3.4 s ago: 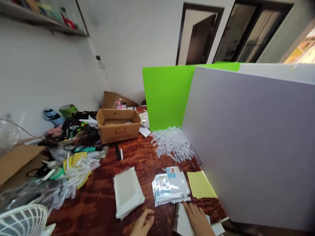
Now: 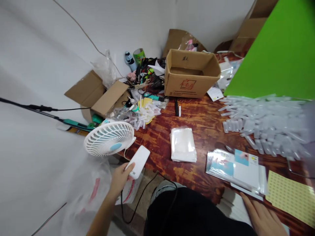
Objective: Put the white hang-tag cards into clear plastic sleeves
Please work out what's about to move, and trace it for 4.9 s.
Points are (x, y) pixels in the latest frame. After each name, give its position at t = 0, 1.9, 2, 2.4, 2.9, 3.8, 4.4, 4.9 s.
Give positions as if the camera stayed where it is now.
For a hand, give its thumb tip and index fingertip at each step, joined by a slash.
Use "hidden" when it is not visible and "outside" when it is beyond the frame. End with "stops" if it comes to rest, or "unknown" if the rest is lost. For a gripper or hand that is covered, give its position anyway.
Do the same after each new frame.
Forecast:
white power bank: (138, 161) (161, 145) (159, 143) (158, 137) (158, 137) (158, 138) (155, 138) (155, 138)
thick stack of white hang-tag cards: (239, 210) (239, 207) (238, 208) (237, 202) (238, 212) hidden (243, 212) (245, 217)
left hand: (134, 162)/(135, 167) (174, 155)/(161, 145) (170, 152)/(159, 144) (164, 144)/(159, 139) (162, 147)/(154, 140) (160, 148)/(155, 142) (158, 149)/(153, 142) (215, 206)/(213, 190)
right hand: (248, 216)/(241, 195) (232, 221)/(239, 188) (232, 223)/(238, 189) (245, 209)/(243, 193) (234, 210)/(241, 198) unknown

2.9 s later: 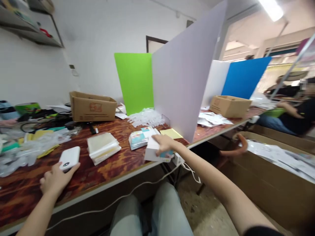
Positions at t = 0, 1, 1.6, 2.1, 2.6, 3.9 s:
white power bank: (69, 159) (70, 159) (62, 159) stops
thick stack of white hang-tag cards: (157, 150) hidden (159, 147) (160, 147) (164, 146) (129, 151)
left hand: (76, 161)/(60, 163) (74, 166)/(62, 164) (68, 163)/(58, 165) (149, 164)/(142, 154) (151, 162)/(144, 150) (119, 159)/(117, 149)

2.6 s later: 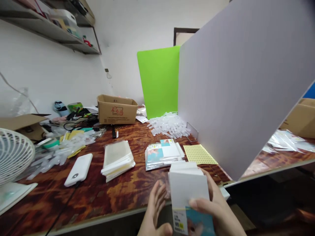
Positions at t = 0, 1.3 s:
thick stack of white hang-tag cards: (190, 197) (139, 181)
left hand: (165, 226)/(158, 182) (123, 197)/(127, 172)
right hand: (192, 202)/(192, 168) (145, 187)/(148, 183)

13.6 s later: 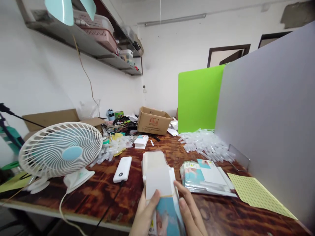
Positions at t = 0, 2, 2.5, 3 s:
thick stack of white hang-tag cards: (161, 200) hidden (144, 187) (162, 199)
right hand: (180, 197)/(174, 182) (144, 129)/(146, 129) (142, 194)/(151, 161) (158, 216)/(168, 185)

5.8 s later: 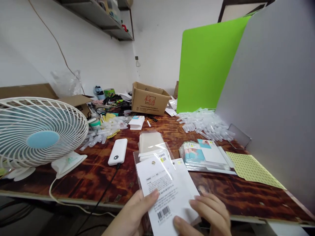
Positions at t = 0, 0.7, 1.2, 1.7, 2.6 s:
thick stack of white hang-tag cards: (186, 190) (174, 187) stops
white hang-tag card: (161, 193) (176, 187) (194, 185) (275, 185) (256, 182)
clear plastic sleeve: (155, 172) (174, 192) (192, 190) (280, 190) (258, 186)
left hand: (161, 190)/(169, 185) (173, 184)/(180, 182) (190, 202)/(196, 196) (162, 162)/(159, 161) unknown

